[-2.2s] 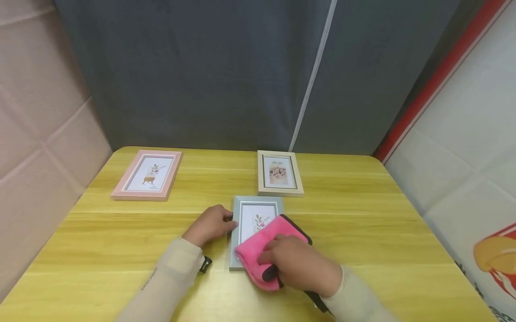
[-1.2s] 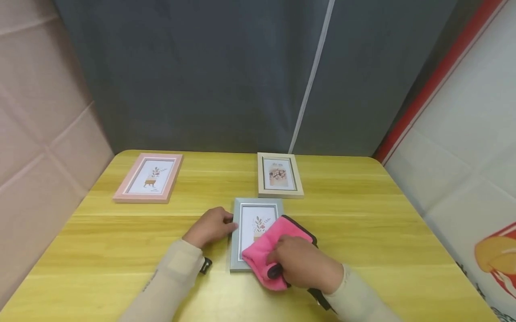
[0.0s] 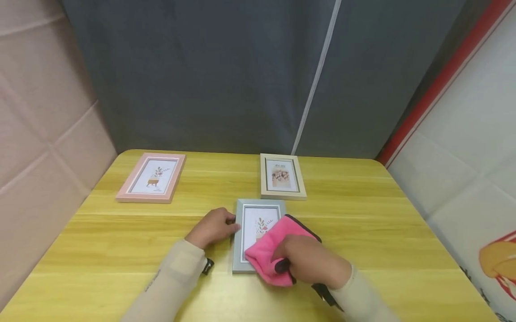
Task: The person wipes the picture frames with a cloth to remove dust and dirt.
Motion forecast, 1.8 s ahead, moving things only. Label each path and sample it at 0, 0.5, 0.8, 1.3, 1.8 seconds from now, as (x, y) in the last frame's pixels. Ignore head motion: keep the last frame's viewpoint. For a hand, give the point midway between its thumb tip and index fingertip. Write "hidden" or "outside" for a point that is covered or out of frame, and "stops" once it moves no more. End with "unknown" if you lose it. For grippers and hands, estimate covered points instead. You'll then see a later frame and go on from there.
pink cleaning cloth with dark edging: (280, 248) (342, 208) (348, 210) stops
light blue picture frame: (262, 235) (263, 235) (262, 235) (252, 243) (224, 197)
left hand: (236, 231) (237, 230) (237, 229) (228, 272) (202, 218)
right hand: (284, 267) (341, 213) (341, 223) stops

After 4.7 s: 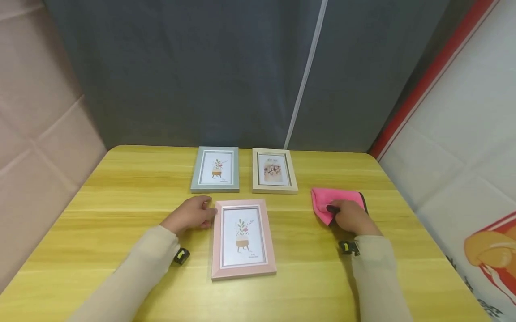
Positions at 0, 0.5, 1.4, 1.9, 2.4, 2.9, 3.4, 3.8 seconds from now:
pink cleaning cloth with dark edging: (337, 203) (292, 202) (270, 250) (269, 230) (268, 213) (268, 245) (268, 217) hidden
left hand: (212, 207) (220, 216) stops
right hand: (334, 214) (301, 203) (269, 269) (260, 258) (257, 226) (265, 269) (259, 233) unknown

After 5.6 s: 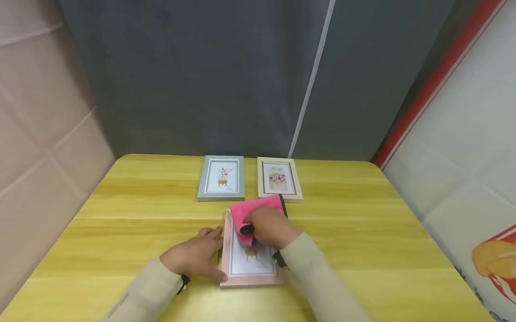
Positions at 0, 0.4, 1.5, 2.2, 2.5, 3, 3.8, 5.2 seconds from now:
pink cleaning cloth with dark edging: (256, 216) (275, 218) (256, 214) (262, 216) (251, 217) (269, 218) (248, 217) (244, 222)
right hand: (249, 234) (264, 233) (255, 227) (253, 230) (238, 230) (260, 232) (241, 231) (230, 232)

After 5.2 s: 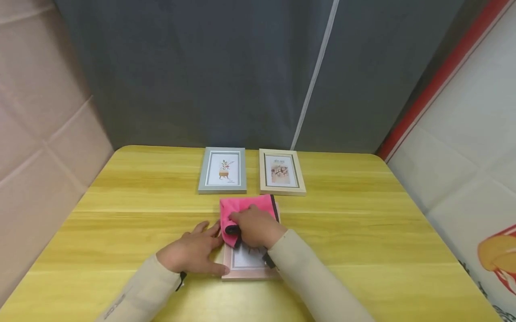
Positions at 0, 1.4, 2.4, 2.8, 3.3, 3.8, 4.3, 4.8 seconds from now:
pink cleaning cloth with dark edging: (246, 216) (247, 214) (249, 255) (275, 252) (243, 263) (272, 258) (247, 262) (275, 257)
left hand: (226, 257) (227, 257) (230, 229) stops
right hand: (232, 227) (235, 228) (240, 276) (274, 281) (238, 283) (270, 288) (239, 281) (271, 284)

